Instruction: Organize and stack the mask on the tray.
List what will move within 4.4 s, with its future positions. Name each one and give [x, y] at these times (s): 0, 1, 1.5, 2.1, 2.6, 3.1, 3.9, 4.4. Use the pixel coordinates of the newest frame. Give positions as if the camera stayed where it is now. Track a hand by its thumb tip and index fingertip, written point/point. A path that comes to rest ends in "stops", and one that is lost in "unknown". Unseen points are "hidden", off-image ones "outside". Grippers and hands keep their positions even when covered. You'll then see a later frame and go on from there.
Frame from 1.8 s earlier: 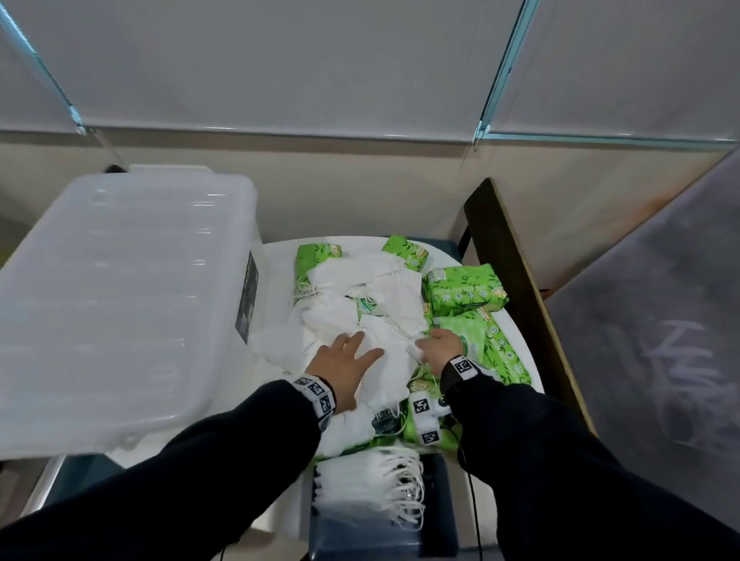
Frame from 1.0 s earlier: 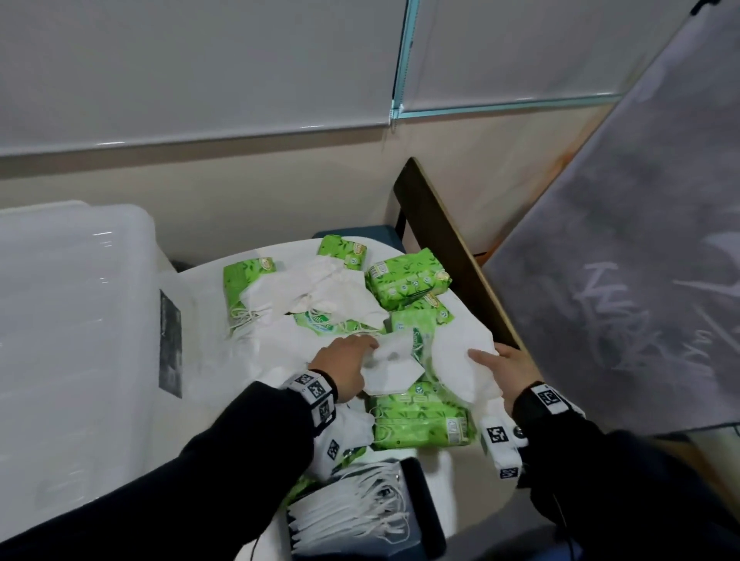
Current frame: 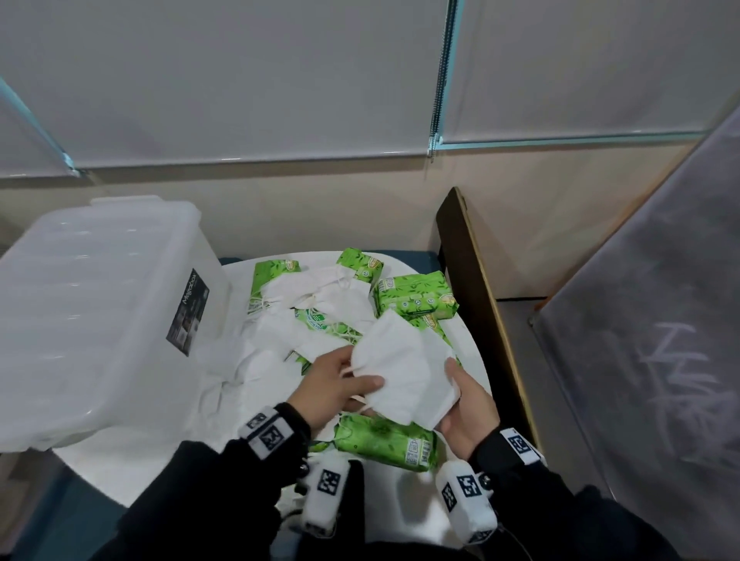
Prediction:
white folded face masks: [402, 370] [315, 414] [265, 492] [287, 510] hidden hidden hidden hidden
white folded face masks: hidden hidden hidden hidden hidden [343, 302] [359, 318] [375, 326]
stack of white face masks: [310, 501] [310, 501] [310, 501] [309, 477] [298, 495] stops
left hand: [383, 385]/[375, 365] [294, 414]/[301, 397] [224, 509]/[217, 492] [225, 530]/[236, 514] [282, 417]/[272, 414] [330, 408]/[350, 360] [335, 303]/[330, 274] [331, 345]/[339, 327]
right hand: [446, 361]/[431, 364] [328, 435]/[333, 430] [292, 494]/[296, 488] [316, 519]/[313, 508] [379, 404]/[378, 401] [370, 331]/[381, 323] [375, 331]/[389, 331] [393, 331]/[404, 333]

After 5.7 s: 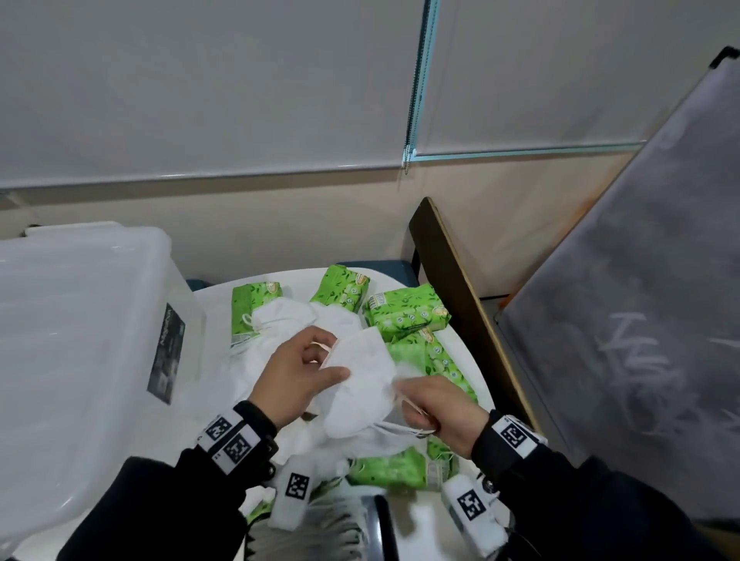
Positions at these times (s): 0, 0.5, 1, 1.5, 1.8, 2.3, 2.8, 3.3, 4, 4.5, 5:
white folded face masks: [361, 382] [271, 530] outside hidden hidden hidden hidden hidden hidden hidden hidden
white folded face masks: hidden [330, 335] [330, 335] [330, 335] [330, 335] [341, 326] [345, 316] [327, 332] [239, 465] [235, 538] outside
left hand: [348, 374]/[339, 351] [262, 525]/[254, 508] outside outside/[261, 533] [286, 381]/[285, 375] [281, 314]/[302, 290] [277, 304]/[285, 298] [293, 326]/[296, 316] [227, 434]/[225, 419] [225, 518]/[230, 493] outside/[227, 539]
right hand: [390, 379]/[393, 409] [321, 530]/[331, 502] outside [353, 533]/[355, 523] [375, 403]/[374, 406] [353, 335]/[367, 327] [358, 321]/[366, 317] [370, 333]/[369, 336] [269, 497]/[282, 510] [268, 552]/[288, 550] [331, 532]/[337, 559]

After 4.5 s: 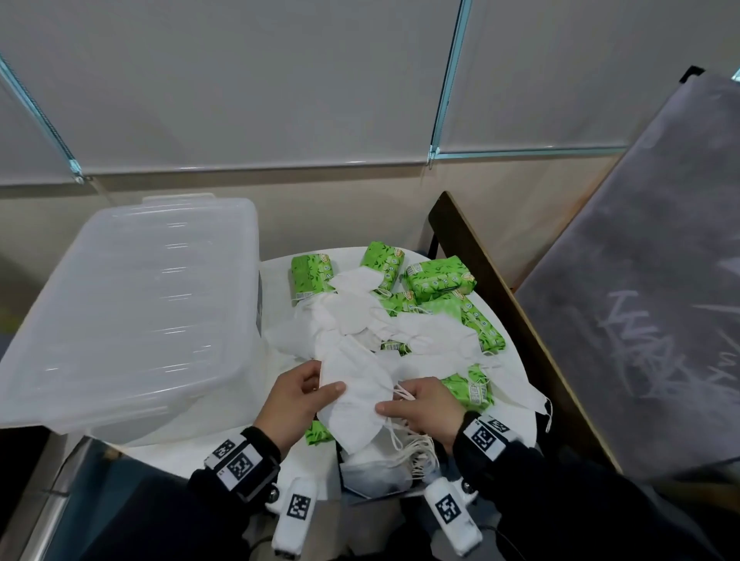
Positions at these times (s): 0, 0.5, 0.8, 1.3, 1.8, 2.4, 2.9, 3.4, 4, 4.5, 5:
white folded face masks: [355, 393] [353, 433] [374, 448] [386, 469] hidden hidden hidden hidden hidden hidden hidden
white folded face mask: [356, 280] [356, 280] [356, 280] [356, 280] [356, 280] [356, 280] [356, 280] [356, 280] [352, 281] [420, 267] [459, 298]
white folded face mask: hidden hidden hidden hidden hidden hidden hidden [365, 309] [334, 313] [378, 287] [388, 272]
stack of white face masks: [387, 463] [387, 463] [387, 463] [385, 439] [405, 457] [392, 443] [402, 435] [397, 455] stops
left hand: [342, 385]/[342, 372] [336, 425]/[335, 411] [352, 468]/[347, 449] [347, 474]/[348, 465] [388, 498]/[384, 439] [381, 471]/[378, 398] [388, 462]/[390, 387] [355, 312]/[353, 302] [327, 313]/[311, 302] [383, 273]/[378, 268] [392, 256]/[395, 256]
right hand: [375, 409]/[388, 410] [416, 401]/[424, 416] [398, 452]/[405, 444] [423, 468]/[418, 458] [418, 424]/[425, 413] [404, 407]/[400, 427] [439, 390]/[434, 401] [413, 297]/[411, 301] [384, 269]/[381, 273] [435, 263]/[440, 262] [483, 297]/[484, 289]

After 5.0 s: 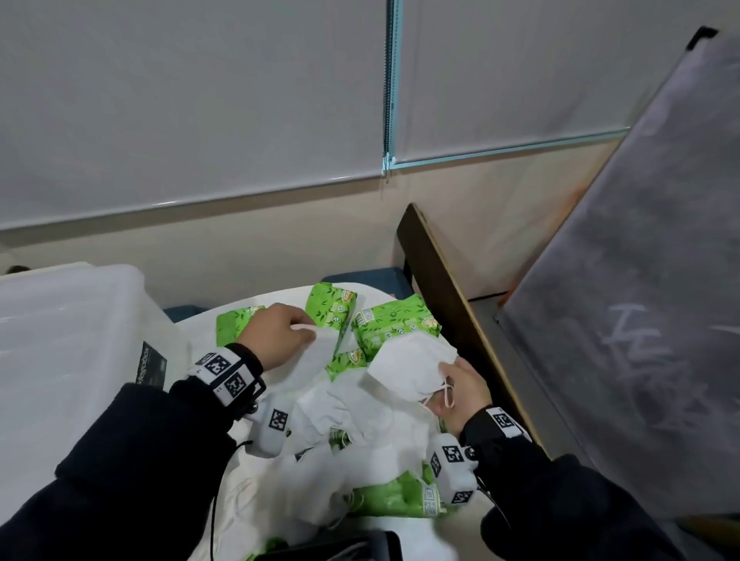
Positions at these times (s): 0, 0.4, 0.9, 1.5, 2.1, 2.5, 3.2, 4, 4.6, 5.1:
white folded face mask: [410, 364] [353, 373] [310, 526] outside outside [285, 524] [244, 547] [241, 554] [301, 552] [312, 550]
white folded face mask: [303, 356] [357, 421] [296, 552] outside outside outside outside outside outside outside
left hand: [309, 333]/[314, 332] [385, 425]/[384, 401] [287, 521]/[297, 481] outside outside outside [210, 560]/[226, 508] outside/[198, 550] outside outside/[282, 557]
right hand: [437, 368]/[438, 357] [377, 381]/[371, 387] [326, 501]/[327, 501] outside outside [329, 540]/[309, 552] outside/[312, 509] [293, 547]/[311, 526] outside [347, 545]/[365, 541]

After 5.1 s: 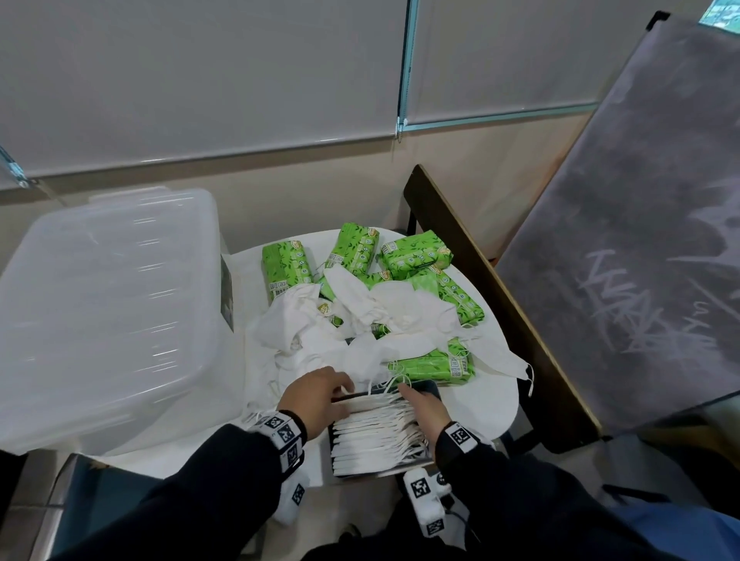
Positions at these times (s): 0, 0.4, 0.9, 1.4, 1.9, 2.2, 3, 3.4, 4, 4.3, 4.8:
white folded face mask: hidden hidden hidden hidden hidden hidden hidden [404, 286] [396, 298] [407, 279] [416, 272]
white folded face mask: hidden hidden hidden hidden hidden hidden hidden hidden hidden [316, 327] [357, 276]
left hand: [349, 411]/[352, 393] [332, 389]/[330, 406] [366, 454]/[357, 385] [360, 397]/[360, 401] [380, 434]/[365, 404] [368, 444]/[358, 377] [317, 364]/[319, 343] [305, 344]/[284, 304] [338, 291]/[335, 296] [326, 351]/[289, 331] [339, 289]/[335, 259]
right hand: [398, 388]/[407, 396] [383, 381]/[384, 403] [394, 381]/[385, 401] [391, 379]/[383, 404] [392, 379]/[390, 404] [396, 378]/[393, 403] [409, 351]/[406, 357] [384, 308]/[382, 303] [405, 304]/[407, 296] [418, 289]/[420, 276] [433, 282]/[429, 270]

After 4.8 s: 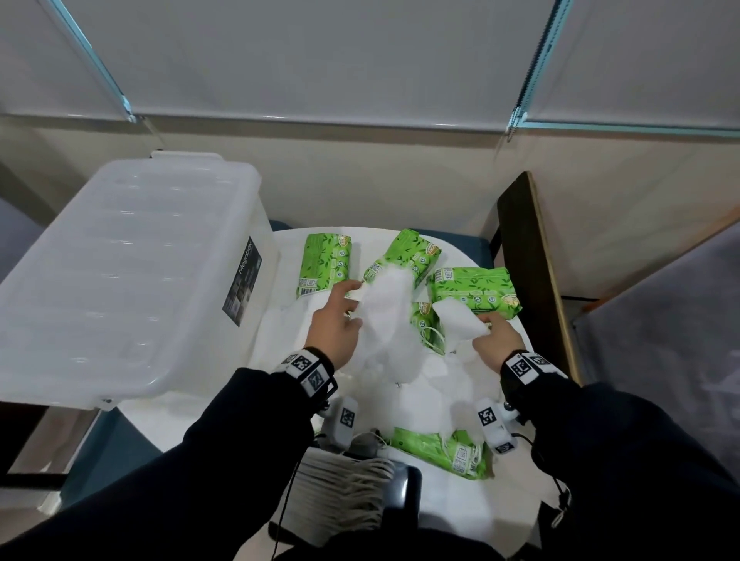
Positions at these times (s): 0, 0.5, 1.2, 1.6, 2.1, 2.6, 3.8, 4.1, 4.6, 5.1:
white folded face mask: [460, 320] [462, 324] [435, 327] [440, 326] [457, 336] [406, 354] [344, 377] [346, 387] [332, 370] [364, 412]
white folded face mask: [384, 307] [392, 322] [383, 308] [380, 303] [380, 303] [380, 303] hidden hidden hidden hidden
left hand: [353, 321]/[359, 286] [296, 372]/[269, 342] [352, 333]/[348, 324] [289, 343]/[297, 330] [300, 378]/[283, 359] [271, 389]/[254, 346] [312, 381]/[314, 349] [303, 390]/[310, 362] [310, 342]/[335, 345] [327, 413]/[342, 399]
right hand: [476, 342]/[478, 323] [422, 380]/[425, 347] [439, 342]/[444, 333] [441, 338]/[453, 313] [460, 330]/[477, 286] [430, 358]/[429, 339] [343, 387]/[363, 358] [363, 389]/[370, 373] [343, 426]/[324, 399] [452, 530]/[467, 442]

